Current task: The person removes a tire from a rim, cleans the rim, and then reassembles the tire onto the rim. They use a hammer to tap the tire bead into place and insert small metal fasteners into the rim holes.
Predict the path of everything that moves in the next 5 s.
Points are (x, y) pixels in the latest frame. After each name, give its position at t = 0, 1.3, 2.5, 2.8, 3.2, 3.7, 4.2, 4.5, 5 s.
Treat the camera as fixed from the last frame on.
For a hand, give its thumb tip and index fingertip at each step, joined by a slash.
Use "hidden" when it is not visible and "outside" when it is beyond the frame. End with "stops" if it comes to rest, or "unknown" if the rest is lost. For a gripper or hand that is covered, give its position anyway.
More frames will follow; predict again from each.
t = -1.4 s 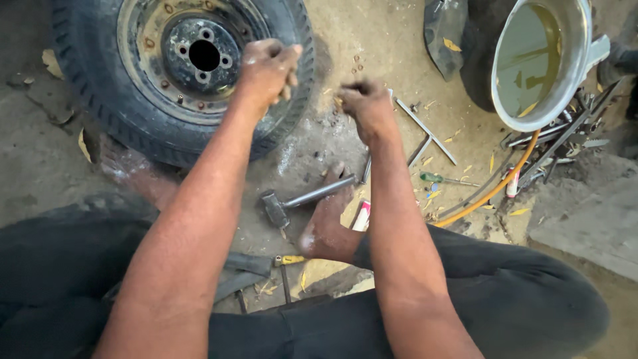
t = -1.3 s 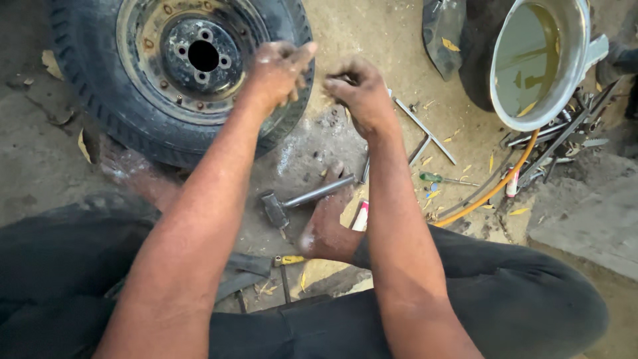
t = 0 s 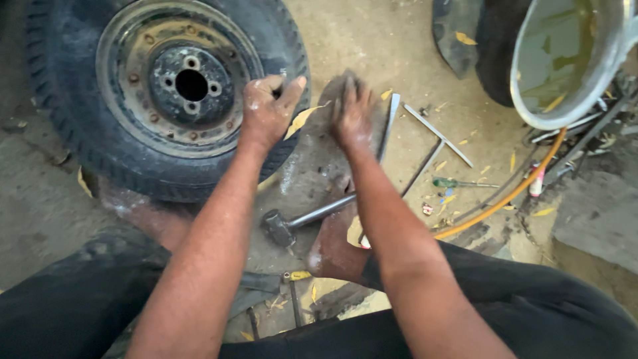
handful of small metal fasteners: hidden (342, 135) (356, 138) (358, 141) (342, 138) (366, 148) (348, 130) (353, 121) hidden
left hand: (301, 81)/(281, 102) (304, 80)/(284, 99) (301, 81)/(283, 100) (300, 80)/(282, 101) (301, 80)/(284, 101) (301, 80)/(283, 102) (300, 81)/(282, 103) (299, 81)/(281, 103) (308, 79)/(293, 93)
right hand: (333, 96)/(348, 63) (333, 131)/(334, 121) (339, 134)/(342, 133) (351, 127)/(351, 118) (325, 135)/(335, 129) (364, 127)/(362, 120) (327, 122)/(334, 119) (330, 113)/(335, 110) (324, 111)/(341, 110)

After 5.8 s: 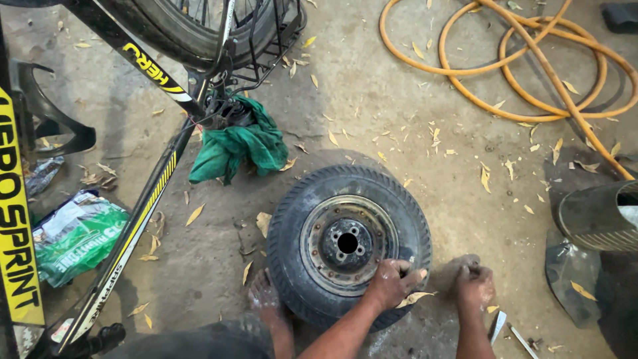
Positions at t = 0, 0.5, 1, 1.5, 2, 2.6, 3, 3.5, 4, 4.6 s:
handful of small metal fasteners: hidden hidden hidden hidden hidden hidden hidden (509, 298) (522, 327) hidden
left hand: (424, 274)/(406, 283) (423, 274)/(405, 283) (424, 274)/(405, 282) (423, 274)/(403, 284) (424, 274)/(405, 283) (417, 280)/(400, 292) (427, 273)/(409, 280) (454, 276)/(432, 282) (529, 348)/(512, 339) (456, 301)/(446, 298)
right hand: (462, 259)/(474, 261) (463, 260)/(471, 263) (463, 259)/(472, 262) (464, 261)/(473, 262) (463, 261)/(473, 262) (482, 275)/(491, 274) (471, 261)/(484, 264) (552, 279)/(526, 296) (579, 294)/(548, 312) outside

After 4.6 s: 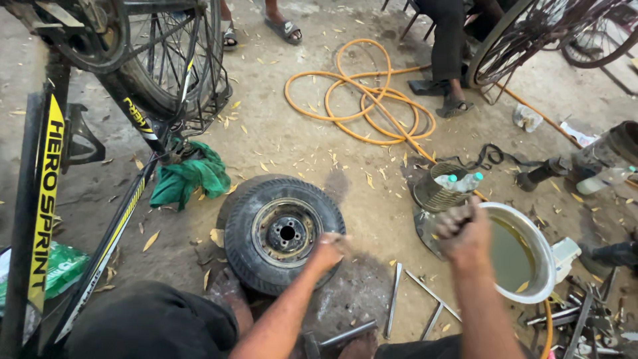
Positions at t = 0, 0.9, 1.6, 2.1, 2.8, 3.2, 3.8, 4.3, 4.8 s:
small black tire on a rusty steel rim: (285, 234) (287, 236) (321, 252) stops
handful of small metal fasteners: hidden hidden hidden hidden hidden (319, 257) (296, 258) stops
left hand: (354, 236)/(351, 240) (301, 247)/(294, 240) (330, 252)/(332, 254) (317, 255)/(321, 249) (301, 248)/(303, 257) (294, 241)/(299, 255) stops
right hand: (475, 199)/(467, 220) (417, 236)/(411, 233) (388, 234)/(383, 233) (380, 246)/(377, 246) (350, 256)/(350, 259) (317, 256)/(319, 254) (296, 259)/(301, 257) stops

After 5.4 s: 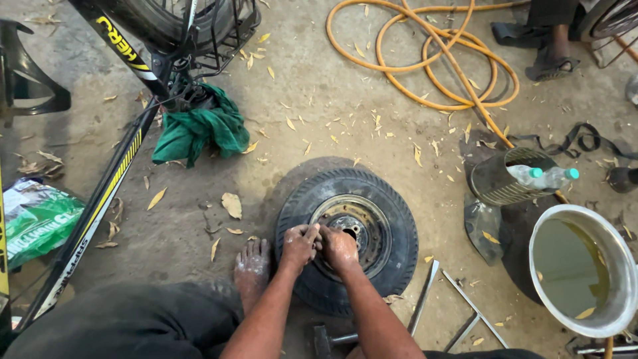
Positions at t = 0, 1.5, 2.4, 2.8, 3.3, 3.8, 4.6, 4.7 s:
right hand: (319, 241)/(319, 234) (332, 227)/(333, 227) (319, 238)/(321, 235) stops

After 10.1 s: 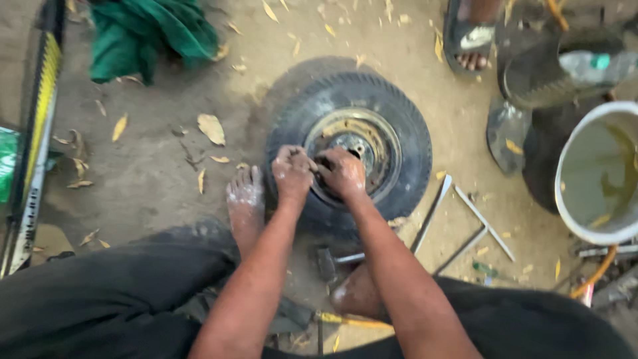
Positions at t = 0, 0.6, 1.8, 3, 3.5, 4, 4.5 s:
left hand: (305, 146)/(307, 146) (304, 142)/(306, 144) (306, 144)/(308, 146) (299, 139)/(309, 141) (315, 179)/(317, 184) (315, 171)/(321, 184) (315, 171)/(319, 185)
right hand: (314, 166)/(319, 157) (313, 161)/(320, 155) (313, 163)/(325, 160) (349, 179)/(349, 168) (366, 179)/(365, 175) (357, 181)/(354, 178) (395, 175)/(392, 167)

